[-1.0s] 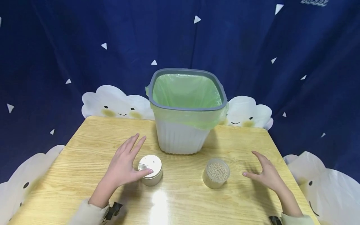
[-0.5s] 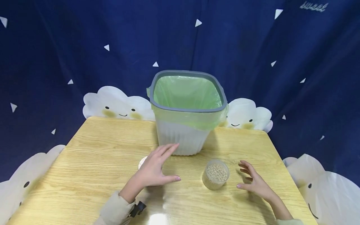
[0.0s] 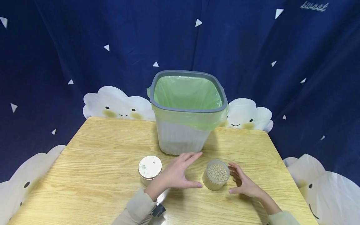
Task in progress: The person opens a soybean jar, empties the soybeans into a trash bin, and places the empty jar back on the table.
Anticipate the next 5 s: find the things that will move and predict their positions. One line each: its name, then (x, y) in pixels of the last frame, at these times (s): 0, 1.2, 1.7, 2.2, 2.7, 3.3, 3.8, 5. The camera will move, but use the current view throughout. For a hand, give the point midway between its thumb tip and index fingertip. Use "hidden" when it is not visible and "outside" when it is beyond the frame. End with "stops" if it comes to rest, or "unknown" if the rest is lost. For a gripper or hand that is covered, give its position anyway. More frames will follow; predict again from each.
clear plastic jar: (215, 177) (218, 177) (220, 178) (223, 175) (220, 169) (221, 172) stops
left hand: (204, 168) (221, 171) (223, 170) (223, 171) (221, 166) (220, 169) stops
right hand: (231, 175) (218, 174) (223, 174) (220, 173) (218, 169) (218, 170) (219, 171) (219, 173)

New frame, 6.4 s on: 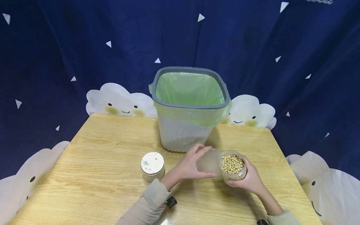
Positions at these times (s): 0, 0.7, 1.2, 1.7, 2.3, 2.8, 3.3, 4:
clear plastic jar: (232, 167) (239, 166) (241, 166) (241, 164) (241, 163) (242, 163) (242, 161) (250, 141)
translucent round plastic lid: (209, 162) (204, 171) (202, 180) stops
left hand: (214, 161) (208, 172) (206, 179) (207, 172) (209, 158) (200, 141) (180, 107) (162, 91)
right hand: (232, 167) (240, 165) (241, 165) (242, 163) (242, 162) (242, 162) (243, 161) (250, 141)

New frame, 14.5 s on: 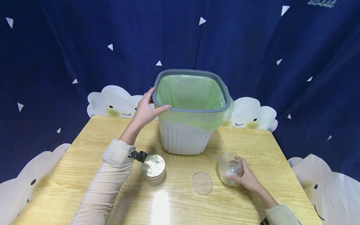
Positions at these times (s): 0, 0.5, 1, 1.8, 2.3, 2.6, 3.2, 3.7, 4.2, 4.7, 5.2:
small jar of beans: (154, 175) (154, 175) (154, 175) (154, 175) (154, 175) (154, 175) (154, 175) (154, 175) (159, 174) (164, 168) (163, 168)
left hand: (163, 96) (163, 96) (163, 96) (152, 111) (150, 137) (149, 149) (147, 156) (149, 156) (156, 162) (161, 166) (160, 167)
right hand: (233, 166) (235, 171) (229, 160) (200, 156) (182, 159) (174, 163) (160, 169) (155, 170) (157, 170) (162, 168) (161, 169)

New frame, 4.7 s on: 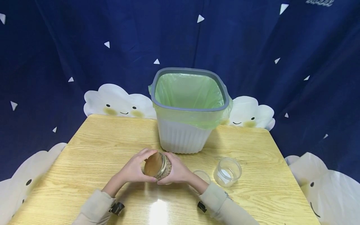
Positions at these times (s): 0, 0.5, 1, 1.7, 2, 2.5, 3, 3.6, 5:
small jar of beans: (162, 167) (161, 168) (161, 165) (166, 169) (167, 171) (166, 168) (168, 172) (169, 171) (171, 172)
shiny gold metal lid: (154, 165) (153, 164) (153, 162) (158, 169) (158, 171) (157, 166) (159, 171) stops
left hand: (159, 165) (158, 166) (158, 164) (161, 169) (162, 173) (164, 164) (164, 171) (166, 169) (167, 168)
right hand: (161, 167) (159, 168) (159, 167) (164, 169) (163, 172) (164, 169) (165, 171) stops

